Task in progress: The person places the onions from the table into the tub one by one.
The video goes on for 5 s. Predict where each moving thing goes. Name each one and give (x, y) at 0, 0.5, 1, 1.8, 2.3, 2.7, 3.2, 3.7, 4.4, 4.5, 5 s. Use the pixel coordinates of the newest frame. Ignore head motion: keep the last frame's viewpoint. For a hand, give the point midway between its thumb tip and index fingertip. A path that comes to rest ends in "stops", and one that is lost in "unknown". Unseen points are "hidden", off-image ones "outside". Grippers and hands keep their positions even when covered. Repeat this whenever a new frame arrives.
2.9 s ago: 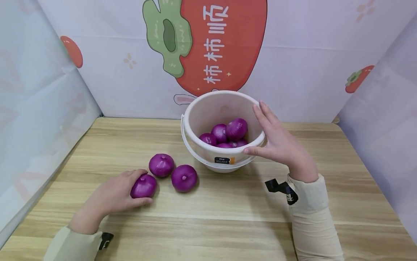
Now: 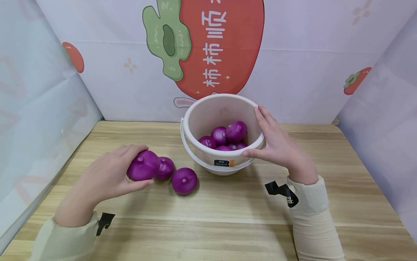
purple onion: (143, 166) (149, 163) (153, 160) (156, 153) (159, 147) (160, 142) (174, 136) (189, 128) (207, 127) (208, 127) (210, 144)
left hand: (149, 167) (155, 164) (160, 161) (162, 154) (164, 148) (166, 142) (181, 136) (196, 128) (213, 127) (214, 127) (215, 130)

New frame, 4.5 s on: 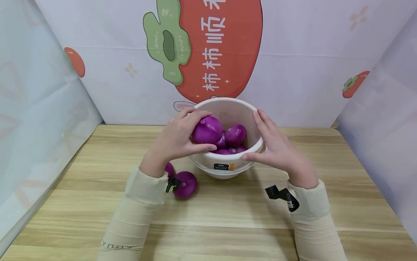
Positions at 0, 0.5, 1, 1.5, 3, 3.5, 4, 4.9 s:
purple onion: (207, 131) (210, 148) stops
left hand: (214, 131) (214, 134) (208, 139) (204, 147) (172, 160) (172, 163) (172, 166) (172, 173)

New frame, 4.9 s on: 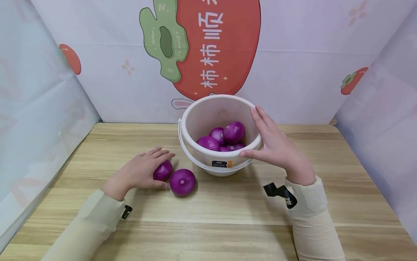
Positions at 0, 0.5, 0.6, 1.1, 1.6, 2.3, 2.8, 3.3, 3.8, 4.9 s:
purple onion: (162, 170) (162, 170) (162, 170) (161, 170) (160, 169) (159, 168) (155, 166) (155, 163) (152, 161) (148, 148)
left hand: (170, 171) (169, 171) (169, 170) (167, 173) (166, 173) (164, 171) (161, 169) (160, 166) (158, 164) (154, 152)

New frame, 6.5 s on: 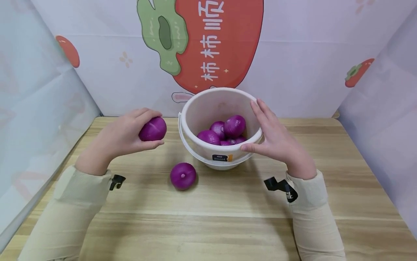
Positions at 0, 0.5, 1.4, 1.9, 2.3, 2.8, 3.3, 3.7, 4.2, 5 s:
purple onion: (152, 129) (154, 124) (164, 117) (171, 115) (183, 108) (196, 110) (201, 113) (211, 122) stops
left hand: (160, 131) (162, 125) (173, 118) (184, 116) (193, 110) (206, 112) (208, 114) (206, 115) (192, 122) (178, 151)

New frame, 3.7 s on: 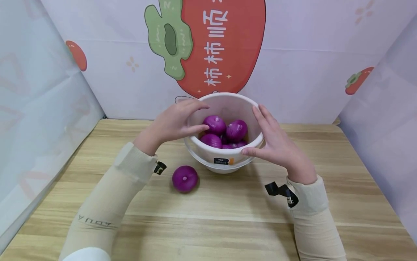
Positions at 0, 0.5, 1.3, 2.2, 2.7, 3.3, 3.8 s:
left hand: (208, 119) (196, 126) (181, 153) (184, 194) (187, 195) (192, 190) (191, 188)

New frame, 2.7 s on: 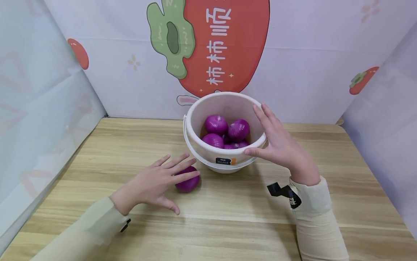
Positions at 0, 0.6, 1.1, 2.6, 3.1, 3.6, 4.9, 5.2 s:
purple onion: (187, 179) (187, 179) (187, 179) (180, 180) (174, 174) (165, 167) (146, 147) (147, 146)
left hand: (189, 194) (193, 190) (193, 188) (186, 185) (180, 178) (172, 171) (152, 149) (155, 147)

